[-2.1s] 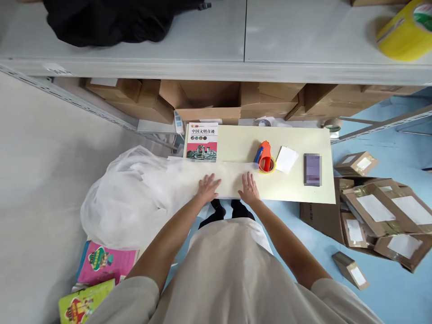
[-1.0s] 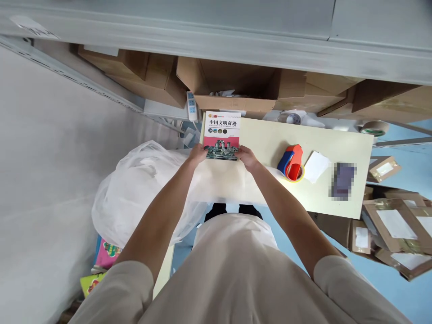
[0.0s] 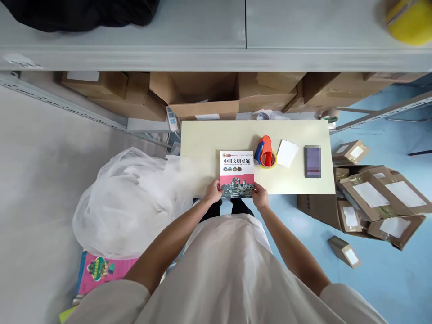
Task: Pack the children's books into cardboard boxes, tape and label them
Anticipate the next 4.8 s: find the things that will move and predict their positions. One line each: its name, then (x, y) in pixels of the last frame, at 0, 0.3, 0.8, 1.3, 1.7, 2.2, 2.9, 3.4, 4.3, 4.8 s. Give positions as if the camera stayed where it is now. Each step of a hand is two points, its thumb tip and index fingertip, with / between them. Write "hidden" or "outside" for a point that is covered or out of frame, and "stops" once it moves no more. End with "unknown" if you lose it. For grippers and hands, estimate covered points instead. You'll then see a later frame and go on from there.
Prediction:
pink and white children's book: (237, 174) (237, 173) (238, 174) (250, 173) (244, 173) (224, 173) (231, 171) (235, 171) (215, 173) (214, 171)
white foam wrap sheet: (206, 176) (206, 176) (214, 175) (223, 175) (223, 173) (216, 171) (222, 172) (227, 173) (215, 177) (214, 174)
left hand: (223, 191)/(222, 188) (223, 191)/(222, 181) (227, 193)/(228, 178) (241, 195)/(241, 179) (243, 176)/(247, 171) (215, 175)/(213, 173) (224, 181)/(220, 170) (224, 181)/(221, 172) (203, 170)/(211, 175) (205, 177)/(203, 177)

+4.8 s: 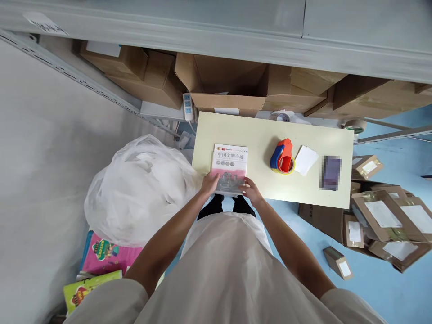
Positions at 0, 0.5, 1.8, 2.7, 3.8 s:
pink and white children's book: (229, 169) (217, 137) stops
white foam wrap sheet: (229, 172) (217, 139) stops
right hand: (239, 185)/(241, 178) (228, 156)/(233, 146) (199, 212)/(201, 203) outside outside

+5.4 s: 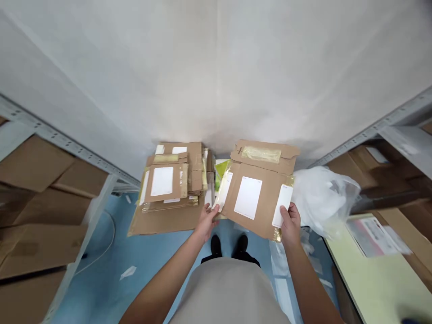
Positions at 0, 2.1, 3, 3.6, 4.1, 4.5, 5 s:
small cardboard box with white labels: (257, 191) (431, 285) outside outside outside outside outside
right hand: (282, 206)/(282, 208) outside outside outside outside outside outside

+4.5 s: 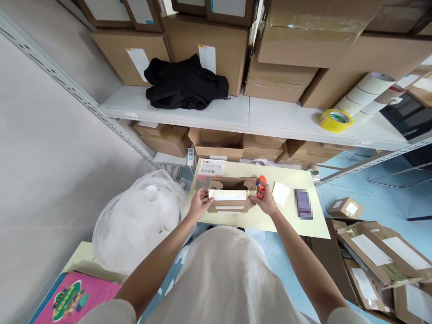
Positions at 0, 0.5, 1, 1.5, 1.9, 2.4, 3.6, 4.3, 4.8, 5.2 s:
small cardboard box with white labels: (230, 195) (232, 194) (235, 193) (236, 192) (236, 195) (240, 202) (245, 208) stops
orange and blue tape dispenser: (261, 185) (261, 185) (261, 185) (262, 186) (274, 183) (250, 187) (252, 199) (254, 200) (254, 200) (249, 199)
left hand: (213, 198)/(206, 188) (216, 197)/(213, 181) (229, 204)/(228, 185) (231, 207)/(230, 186) (230, 210)/(231, 189) (235, 210)/(235, 189) (237, 190)/(238, 195) (239, 193)/(237, 197) unknown
right hand: (250, 196)/(258, 181) (254, 196)/(254, 186) (256, 195)/(256, 188) (255, 194)/(256, 194) (284, 184)/(287, 194) (258, 178)/(265, 189) (259, 194)/(268, 202) (261, 195)/(270, 203) (263, 194)/(271, 203) (259, 196)/(267, 204)

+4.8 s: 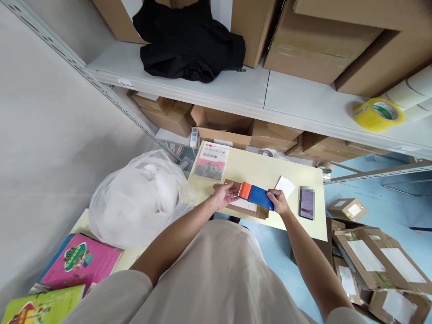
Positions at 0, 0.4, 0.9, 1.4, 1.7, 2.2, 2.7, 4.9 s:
small cardboard box with white labels: (244, 204) (244, 204) (250, 208) (251, 207) (252, 206) (232, 194) (228, 189) (231, 200)
orange and blue tape dispenser: (255, 195) (250, 195) (249, 196) (250, 196) (252, 197) (273, 197) (269, 193) (272, 200)
right hand: (266, 192)/(273, 201) (261, 193)/(268, 202) (260, 193)/(268, 201) (260, 193)/(267, 202) (260, 194)/(271, 201) (278, 193)/(289, 200) (273, 191)/(282, 197) (255, 192)/(257, 190)

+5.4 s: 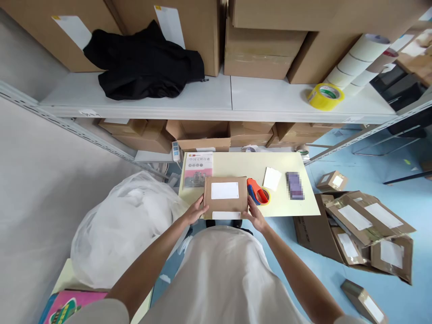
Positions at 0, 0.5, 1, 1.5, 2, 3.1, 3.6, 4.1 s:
left hand: (208, 203)/(208, 193) (206, 193)/(202, 182) (201, 189)/(199, 184) (205, 187)/(207, 189) (217, 219)/(209, 189) (210, 201)/(197, 180) (194, 178)/(187, 177) (193, 175)/(190, 174)
right hand: (243, 211)/(247, 196) (252, 193)/(250, 181) (251, 188)/(244, 183) (241, 187)/(238, 188) (249, 218)/(244, 188) (242, 205)/(249, 181) stops

